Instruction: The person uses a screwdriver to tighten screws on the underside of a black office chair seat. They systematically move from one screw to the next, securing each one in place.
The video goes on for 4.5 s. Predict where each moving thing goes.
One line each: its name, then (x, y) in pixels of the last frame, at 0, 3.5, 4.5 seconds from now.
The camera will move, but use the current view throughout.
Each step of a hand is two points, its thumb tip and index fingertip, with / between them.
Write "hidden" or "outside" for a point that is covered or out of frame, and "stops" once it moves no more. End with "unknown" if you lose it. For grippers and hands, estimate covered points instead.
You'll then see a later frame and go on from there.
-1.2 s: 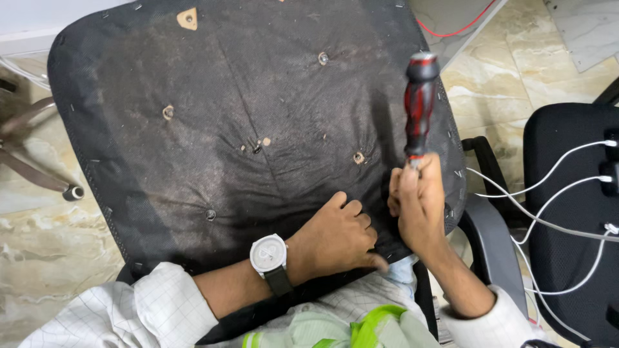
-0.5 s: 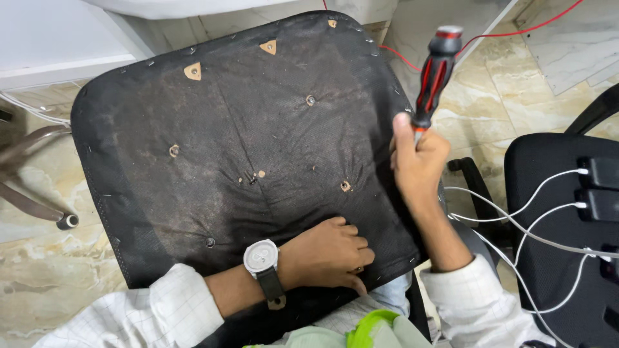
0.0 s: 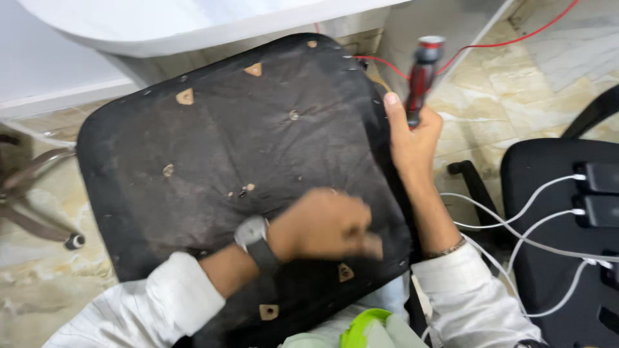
red and black screwdriver: (417, 102) (406, 30) (355, 178)
black office chair seat: (247, 189) (262, 163) (227, 191)
left hand: (375, 252)/(348, 232) (388, 192)/(377, 189) (338, 281)/(334, 269)
right hand: (390, 95)/(399, 117) (401, 42)/(406, 26) (344, 201)/(343, 189)

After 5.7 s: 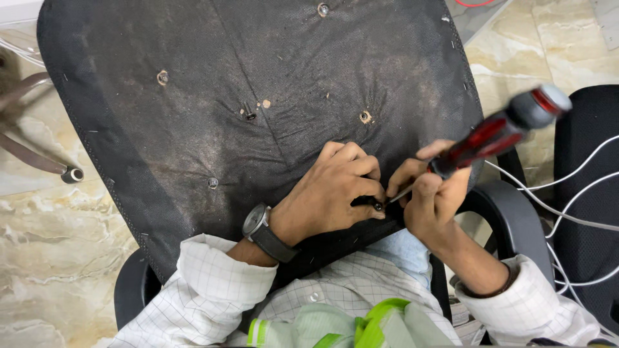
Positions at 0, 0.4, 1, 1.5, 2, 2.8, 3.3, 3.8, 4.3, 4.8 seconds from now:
red and black screwdriver: (464, 153) (448, 191) (431, 220) (415, 153) (374, 185) (416, 191) (436, 180) (443, 181) (429, 173) (398, 218)
black office chair seat: (256, 106) (263, 113) (270, 120) (271, 120) (270, 114) stops
right hand: (430, 180)/(425, 154) (397, 213)/(402, 182) (383, 210)/(382, 210) (381, 191)/(380, 192) (366, 211)/(381, 204) (377, 204)/(380, 199) (381, 203)/(389, 194) (388, 204)/(384, 195) (379, 204)/(391, 197) (374, 216)/(376, 209)

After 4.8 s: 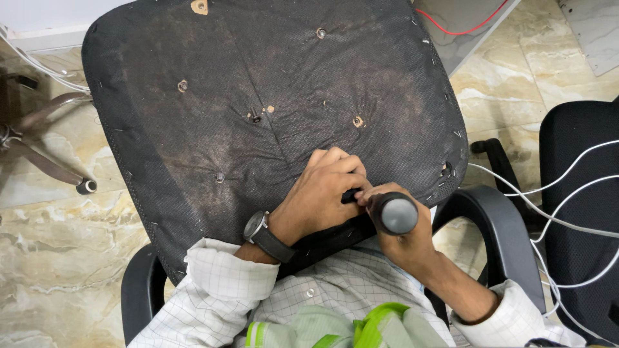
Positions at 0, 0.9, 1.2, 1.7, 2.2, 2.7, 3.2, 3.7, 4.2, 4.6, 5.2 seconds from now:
red and black screwdriver: (390, 210) (389, 208) (408, 192) (401, 190) (410, 177) (327, 159) (348, 134) (349, 128) (446, 139) (445, 184) (438, 190)
right hand: (367, 209)/(369, 201) (364, 203)/(374, 200) (378, 200)/(366, 195) (372, 200)/(367, 197) (372, 200)/(366, 191) (377, 190)/(381, 181) (385, 171)/(384, 161) (373, 156)/(368, 172) (397, 175)/(387, 181) (378, 189)/(376, 200) (381, 196)/(379, 201)

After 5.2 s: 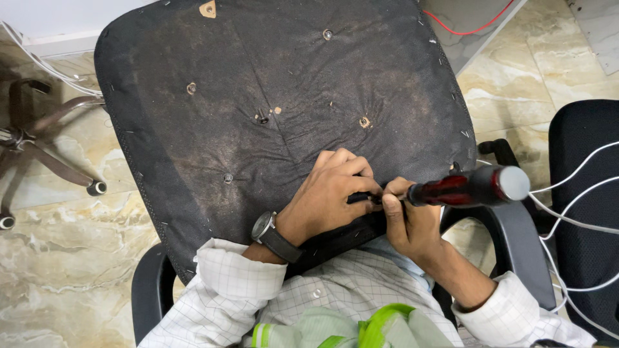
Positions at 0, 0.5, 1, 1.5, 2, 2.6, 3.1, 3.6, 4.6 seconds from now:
red and black screwdriver: (447, 189) (433, 178) (447, 198) (435, 171) (426, 181) (422, 164) (424, 176) (427, 179) (411, 177)
right hand: (388, 196)/(387, 201) (381, 191)/(384, 197) (376, 202)/(393, 194) (383, 197)/(382, 190) (386, 197)/(377, 195) (386, 195)/(387, 187) (380, 198)/(375, 194) (384, 198)/(377, 193) (383, 198)/(384, 191)

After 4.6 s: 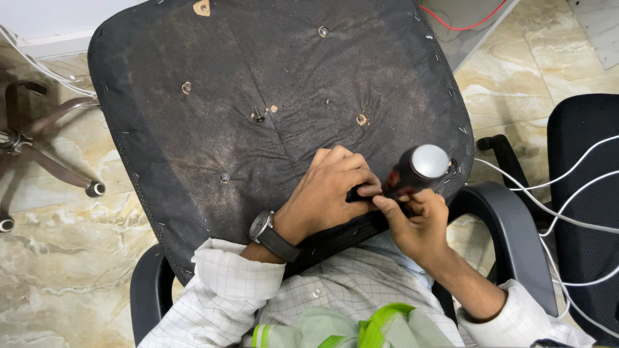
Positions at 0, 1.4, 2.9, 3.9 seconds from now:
red and black screwdriver: (408, 176) (433, 152) (408, 190) (417, 198)

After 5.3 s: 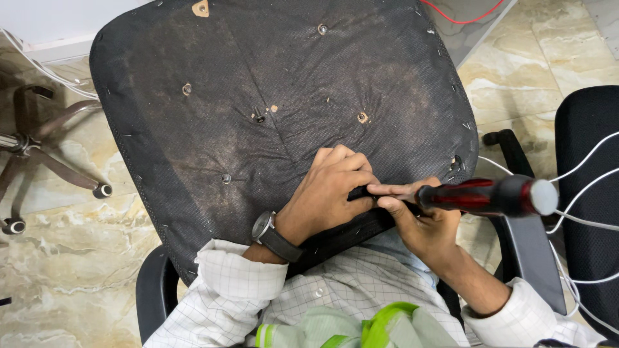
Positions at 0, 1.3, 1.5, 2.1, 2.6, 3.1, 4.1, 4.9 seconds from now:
red and black screwdriver: (459, 196) (437, 181) (438, 174) (436, 176) (413, 176) (430, 149) (404, 131) (421, 133)
small black screw: hidden hidden hidden hidden hidden hidden (378, 199) (235, 138)
left hand: (379, 203)/(376, 191) (379, 203)/(374, 193) (380, 203)/(374, 192) (379, 205)/(374, 194) (379, 203)/(370, 194) (382, 208)/(371, 192) (382, 208)/(371, 199) (246, 140)/(237, 123)
right hand: (386, 198)/(398, 192) (386, 195)/(379, 193) (390, 193)/(379, 189) (389, 195)/(379, 193) (386, 195)/(380, 194) (386, 193)/(392, 185) (403, 173)/(393, 155) (406, 167)/(395, 160)

